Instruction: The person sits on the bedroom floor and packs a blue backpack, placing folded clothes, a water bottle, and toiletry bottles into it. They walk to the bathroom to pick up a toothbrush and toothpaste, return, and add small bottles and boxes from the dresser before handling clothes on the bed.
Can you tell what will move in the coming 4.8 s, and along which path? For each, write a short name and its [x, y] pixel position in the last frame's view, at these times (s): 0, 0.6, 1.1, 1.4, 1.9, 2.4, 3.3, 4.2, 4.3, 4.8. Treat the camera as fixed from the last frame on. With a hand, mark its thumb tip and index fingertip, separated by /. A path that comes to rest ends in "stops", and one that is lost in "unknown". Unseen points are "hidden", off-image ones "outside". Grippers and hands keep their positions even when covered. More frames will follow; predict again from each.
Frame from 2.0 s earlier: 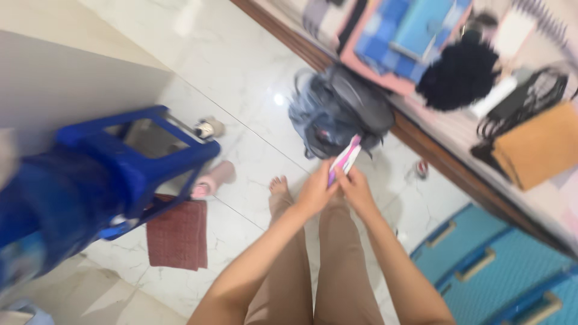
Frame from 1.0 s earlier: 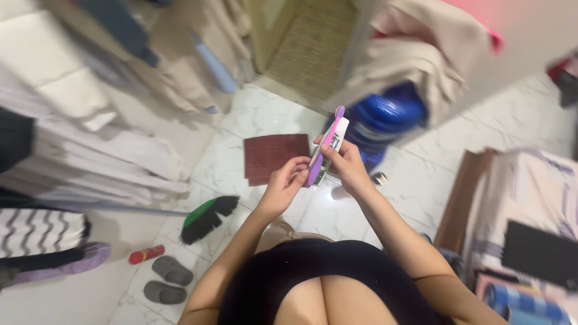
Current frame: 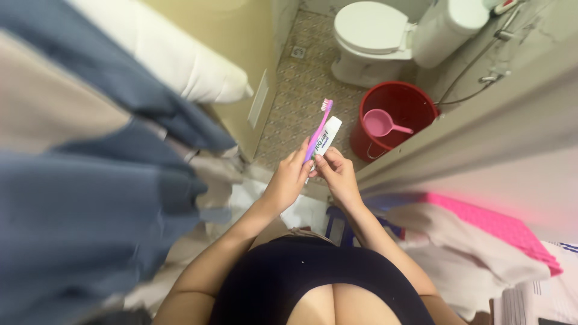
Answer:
pink and purple toothbrush: [318, 133] outside outside outside outside outside outside hidden hidden hidden
white herbal toothpaste tube: [325, 139] outside outside outside outside [463, 7] outside hidden hidden hidden
left hand: [310, 161]/[310, 136] [314, 17]/[315, 10] outside outside [443, 34]/[438, 35] [426, 55]/[424, 58] [419, 98]/[418, 102] outside outside outside
right hand: [315, 158]/[308, 153] [347, 23]/[352, 15] outside outside [451, 34]/[464, 33] [435, 54]/[449, 53] [399, 98]/[406, 97] outside outside outside

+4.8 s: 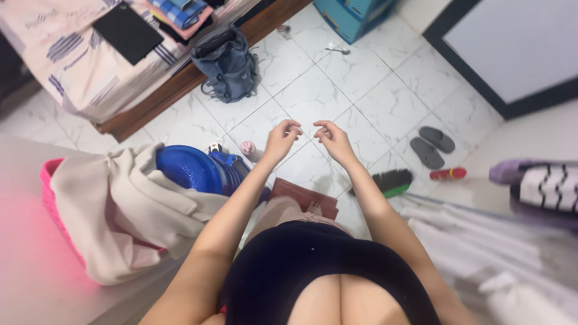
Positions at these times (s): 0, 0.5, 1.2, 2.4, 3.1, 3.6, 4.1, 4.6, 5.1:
translucent pink cosmetic box: hidden hidden hidden hidden [243, 64] [245, 68] [246, 72] [247, 76] [246, 36]
blue lip balm tube with white cap: hidden hidden hidden hidden hidden [237, 83] [238, 79] [239, 76] [241, 72]
left hand: [294, 128]/[298, 125] [259, 66]/[261, 66] [243, 37]/[241, 39] [248, 92]/[244, 92] [247, 82]/[244, 84] [236, 77]/[236, 78] [247, 98]/[245, 99] [250, 94]/[249, 96] [244, 66]/[243, 67]
right hand: [320, 133]/[315, 124] [280, 45]/[273, 40] [252, 27]/[244, 24] [244, 85]/[242, 84] [246, 65]/[246, 61] [244, 70]/[243, 69] [250, 88]/[247, 85] [248, 76]/[245, 75] [242, 42]/[243, 41]

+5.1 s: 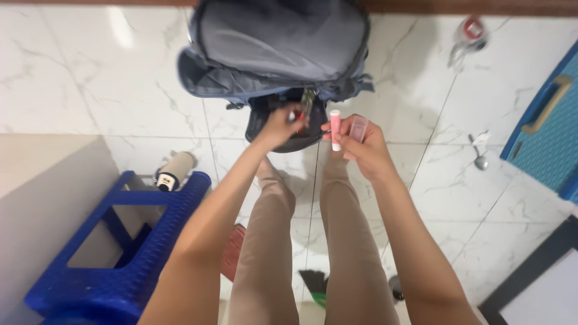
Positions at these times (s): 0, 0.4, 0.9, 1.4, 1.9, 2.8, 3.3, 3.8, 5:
translucent pink cosmetic box: [358, 129] outside hidden hidden hidden hidden hidden hidden hidden
pink lip balm tube: [335, 130] outside hidden hidden hidden hidden hidden hidden hidden
blue lip balm tube with white cap: [292, 116] outside hidden hidden hidden hidden hidden hidden hidden

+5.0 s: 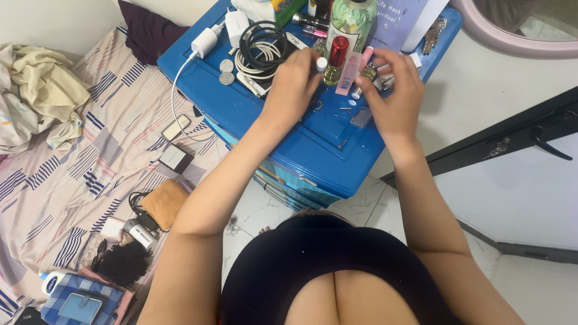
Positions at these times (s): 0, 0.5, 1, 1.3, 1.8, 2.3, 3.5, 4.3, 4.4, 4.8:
blue-gray backpack: outside outside outside outside outside outside [178, 309] [179, 312] [182, 310] [182, 303]
left hand: [322, 75]/[317, 58] [322, 73]/[321, 42] [278, 125]/[270, 108] [223, 222]/[217, 216] outside outside outside outside outside [220, 317]/[218, 313]
right hand: [354, 82]/[373, 55] [357, 131]/[371, 106] [345, 146]/[349, 124] [277, 226]/[265, 220] outside outside [214, 302]/[212, 296] [214, 313]/[216, 307] [216, 310]/[219, 305] [203, 307]/[209, 305]

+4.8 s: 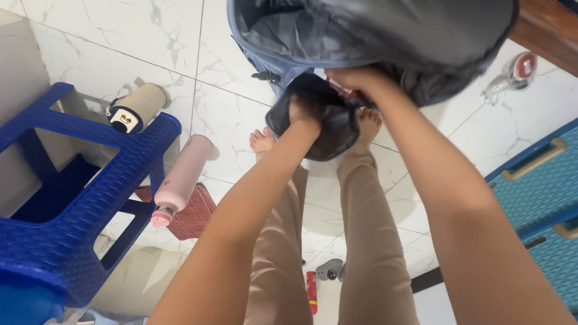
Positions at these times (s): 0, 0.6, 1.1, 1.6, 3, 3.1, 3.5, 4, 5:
slim white and red box: [341, 87] [328, 111] outside hidden hidden hidden hidden hidden hidden
small yellow glass bottle: hidden [331, 94] outside hidden outside outside hidden hidden hidden
left hand: [319, 119]/[318, 101] [311, 111]/[322, 105] outside unknown
right hand: [327, 68]/[333, 81] [331, 108]/[326, 96] outside unknown

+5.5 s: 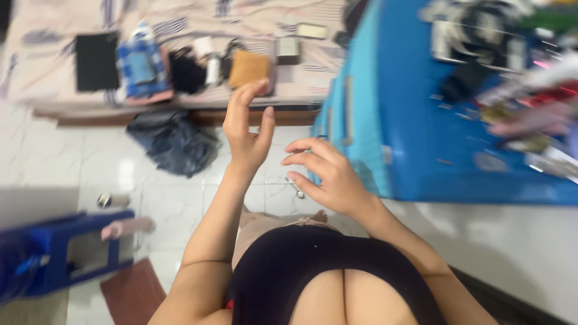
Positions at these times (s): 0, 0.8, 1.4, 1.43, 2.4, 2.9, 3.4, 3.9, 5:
blue-gray backpack: [173, 143] [173, 143] [173, 143] [165, 130] [150, 145] [102, 140] [105, 136] stops
left hand: [269, 107]/[261, 85] [122, 176]/[119, 170] [168, 159]/[162, 153] [169, 159]/[163, 152] [124, 163]/[124, 162] [65, 145]/[66, 143] [164, 148]/[170, 146] [209, 105]/[212, 101] [236, 61]/[232, 58]
right hand: [292, 174]/[289, 162] [121, 145]/[121, 142] [180, 133]/[179, 124] [179, 132]/[177, 123] [148, 118]/[138, 114] [94, 116]/[89, 108] [196, 119]/[196, 117] [258, 89]/[267, 86] [263, 74]/[272, 73]

